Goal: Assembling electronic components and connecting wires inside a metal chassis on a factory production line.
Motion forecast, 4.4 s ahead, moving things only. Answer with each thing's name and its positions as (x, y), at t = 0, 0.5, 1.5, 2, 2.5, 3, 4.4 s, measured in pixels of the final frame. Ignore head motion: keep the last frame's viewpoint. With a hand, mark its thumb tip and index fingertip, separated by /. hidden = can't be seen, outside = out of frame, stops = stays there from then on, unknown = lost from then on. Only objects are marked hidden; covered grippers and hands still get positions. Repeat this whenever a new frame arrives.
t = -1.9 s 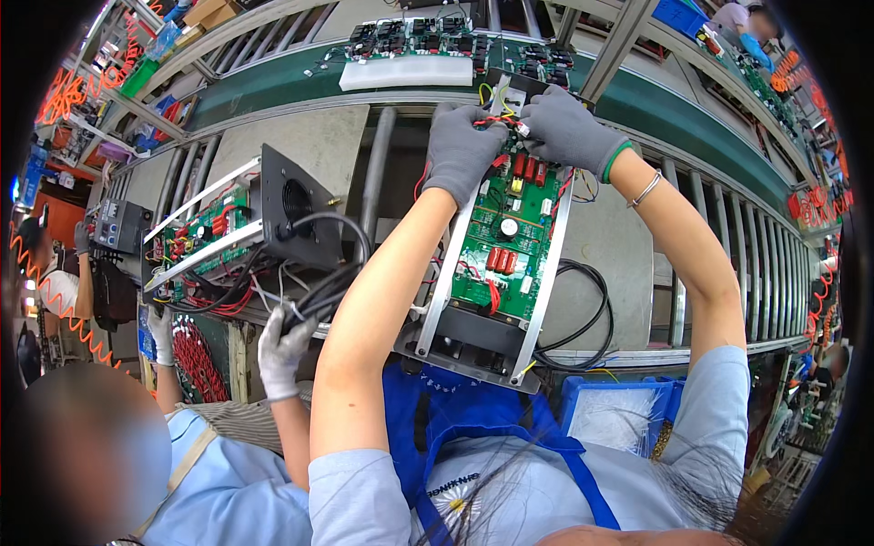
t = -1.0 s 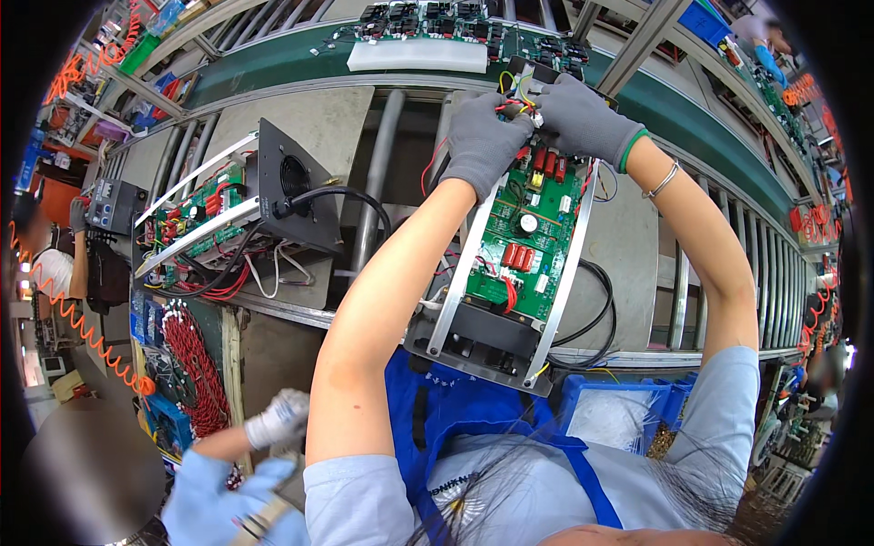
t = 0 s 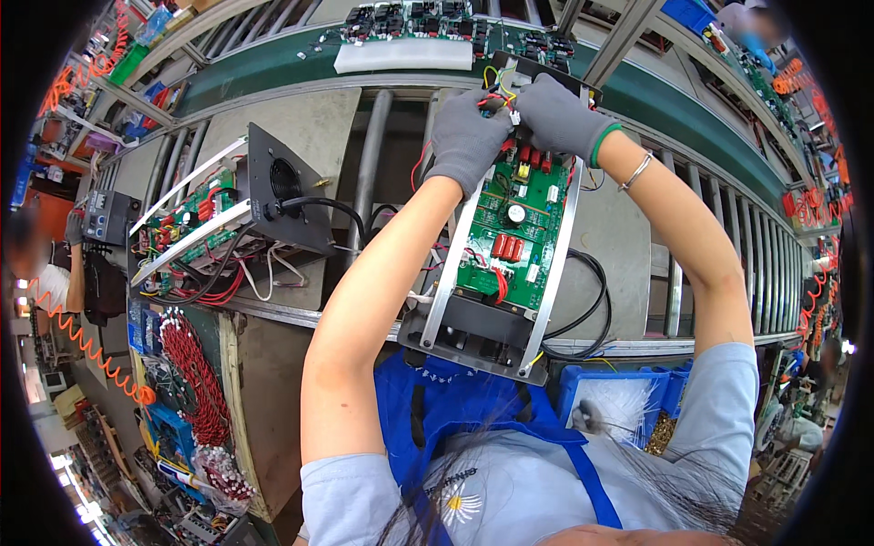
open metal chassis with green circuit board: (509, 227) (509, 227) (509, 227) (519, 227) (533, 230) (450, 204) (571, 217)
red and black twisted wire with white connectors: (500, 101) (537, 190) (634, 312) (630, 303) (605, 334) (547, 374) (656, 313)
left hand: (508, 114)/(490, 104) (523, 212)/(507, 199) (583, 384)/(583, 344) (555, 360)/(556, 334) (541, 372)/(531, 336) (362, 334)/(353, 296) (530, 220)/(522, 173)
right hand: (532, 132)/(534, 128) (570, 216)/(545, 196) (691, 292)/(672, 268) (665, 279)/(645, 262) (624, 306)/(600, 294) (549, 382)/(540, 362) (655, 321)/(644, 298)

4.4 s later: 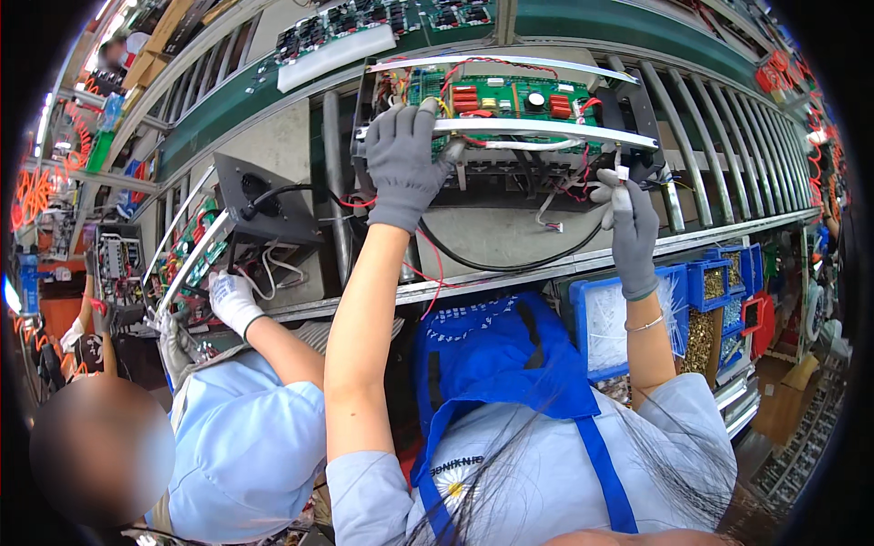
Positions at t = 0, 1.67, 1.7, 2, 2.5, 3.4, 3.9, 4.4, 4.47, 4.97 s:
open metal chassis with green circuit board: (508, 130) (484, 134) stops
red and black twisted wire with white connectors: (621, 184) (458, 203) (452, 202) (444, 231) (430, 222) (415, 224) (412, 225) (407, 229) (408, 225) hidden
left hand: (460, 140)/(433, 102) (451, 198)/(460, 193) (452, 197)/(467, 197) (430, 190)/(443, 192) (414, 168)/(426, 174) (405, 161)/(419, 175) (406, 164)/(410, 171) (416, 166)/(404, 160) (416, 165)/(405, 158) (425, 171)/(415, 164)
right hand: (621, 191)/(604, 174) (461, 212)/(463, 204) (460, 214)/(461, 204) (491, 159)/(488, 128) (491, 95)/(504, 92) (487, 101)/(502, 110) (485, 101)/(502, 112) (483, 103)/(502, 116) (484, 102)/(503, 116) (480, 109)/(500, 126)

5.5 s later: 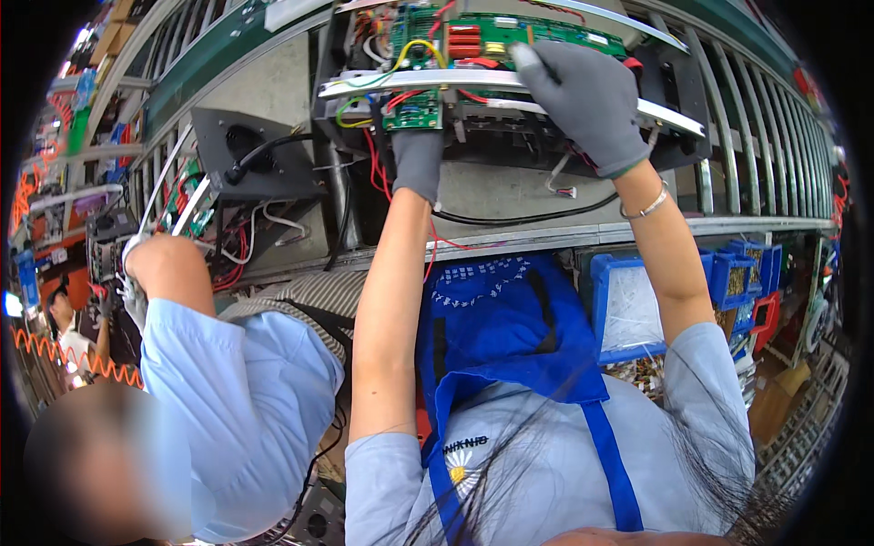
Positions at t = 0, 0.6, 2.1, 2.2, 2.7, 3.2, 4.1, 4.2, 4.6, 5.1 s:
red and black twisted wire with white connectors: hidden hidden hidden hidden hidden hidden (441, 181) (444, 177) (454, 162) (467, 142)
left hand: (439, 98)/(429, 87) (443, 111)/(443, 116) (433, 115)/(443, 123) (435, 111)/(445, 120) (440, 101)/(452, 116) (437, 109)/(448, 121) (444, 119)/(442, 128) (444, 114)/(444, 119) (441, 104)/(445, 109) (475, 165)/(468, 161)

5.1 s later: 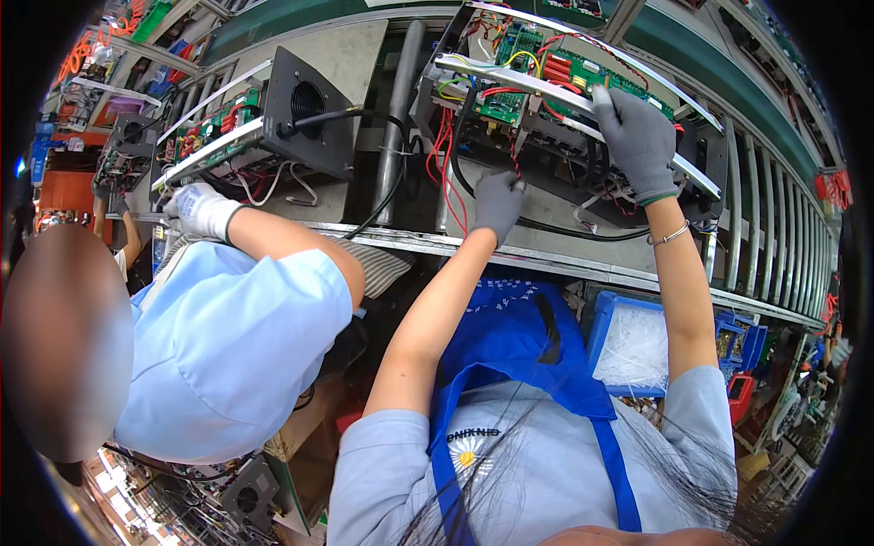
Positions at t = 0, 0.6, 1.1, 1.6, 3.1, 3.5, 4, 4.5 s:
red and black twisted wire with white connectors: (516, 161) hidden hidden hidden hidden hidden hidden (523, 179)
left hand: (518, 182)/(512, 178) (505, 148)/(494, 138) (512, 152)/(510, 134) (516, 162)/(516, 157) (523, 163)/(523, 167) (516, 155)/(514, 160) (508, 179)/(504, 167) (532, 202)/(522, 183)
right hand: (598, 92)/(610, 112) (605, 107)/(611, 106) (627, 112)/(627, 104) (642, 118)/(644, 111) (634, 115)/(637, 107) (626, 110)/(626, 110) (614, 138)/(608, 119) (525, 195)/(526, 177)

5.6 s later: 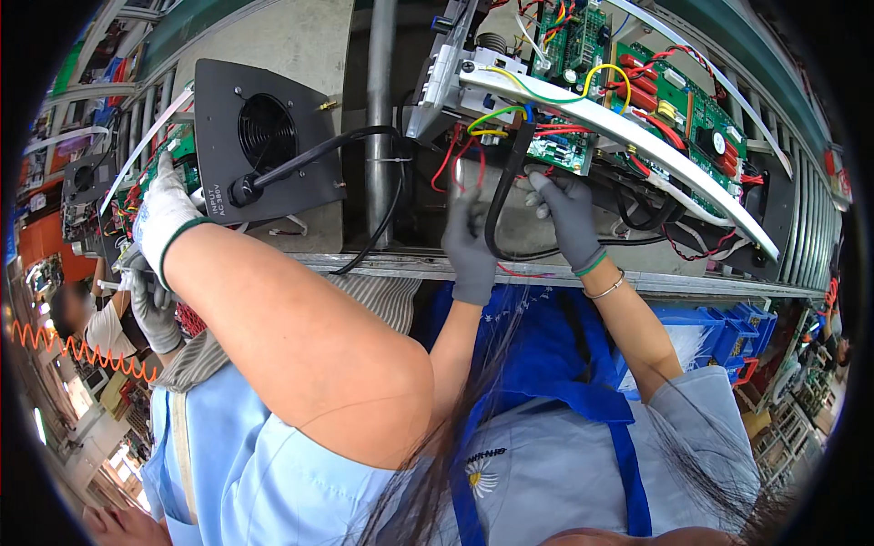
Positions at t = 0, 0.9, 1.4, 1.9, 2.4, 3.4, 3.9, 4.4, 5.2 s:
red and black twisted wire with white connectors: (524, 179) (510, 168) (492, 151) (487, 145) (486, 149) (491, 146) (480, 147) hidden hidden
left hand: (495, 208)/(474, 189) (508, 162)/(504, 156) (503, 148)/(488, 119) (507, 139)/(494, 114) (503, 145)/(502, 123) (503, 145)/(501, 120) (494, 146)/(492, 122) (487, 142)/(491, 117) (485, 270)/(485, 249)
right hand: (535, 178)/(528, 178) (545, 205)/(543, 192) (540, 213)/(537, 198) (536, 210)/(536, 198) (535, 212)/(534, 199) (536, 212)/(535, 198) (538, 211)/(537, 197) (534, 212)/(531, 197) (598, 287)/(597, 274)

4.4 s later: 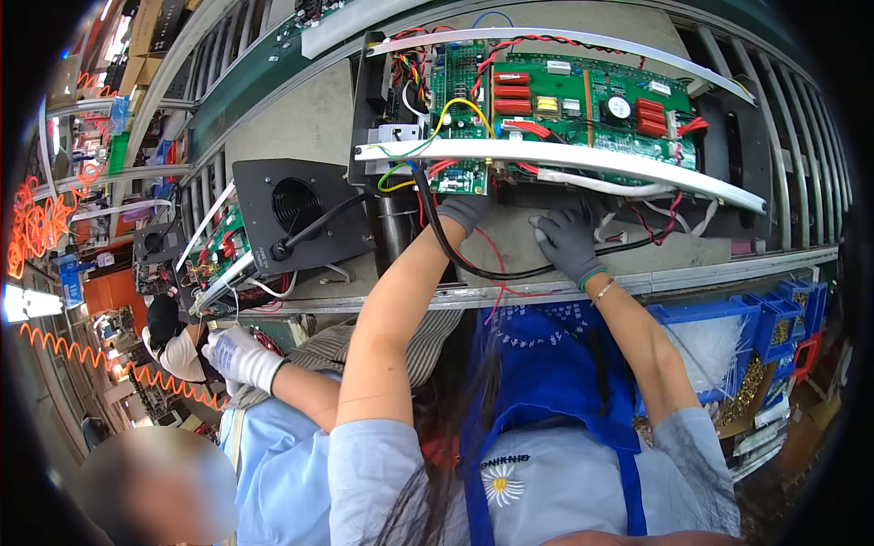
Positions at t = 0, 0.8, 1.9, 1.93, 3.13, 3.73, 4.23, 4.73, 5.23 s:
open metal chassis with green circuit board: (567, 143) (567, 143) (567, 143) (567, 143) (590, 122) (564, 118) (588, 109) (575, 105) (571, 111)
black power cord: (512, 276) (512, 276) (512, 276) (512, 276) (565, 307) (589, 331) stops
left hand: (494, 180)/(493, 156) (498, 293)/(499, 275) (556, 311)/(551, 296) (561, 314)/(557, 299) (582, 265)/(609, 259) (467, 284)/(462, 272) (450, 217)/(399, 206) (442, 192)/(409, 185) (422, 188)/(406, 183)
right hand: (541, 235)/(535, 222) (614, 298)/(614, 285) (685, 244)/(679, 237) (686, 247)/(680, 240) (768, 135)/(758, 115) (748, 128)/(743, 106) (755, 115)/(750, 103) (757, 115)/(751, 106) (754, 138)/(749, 126)

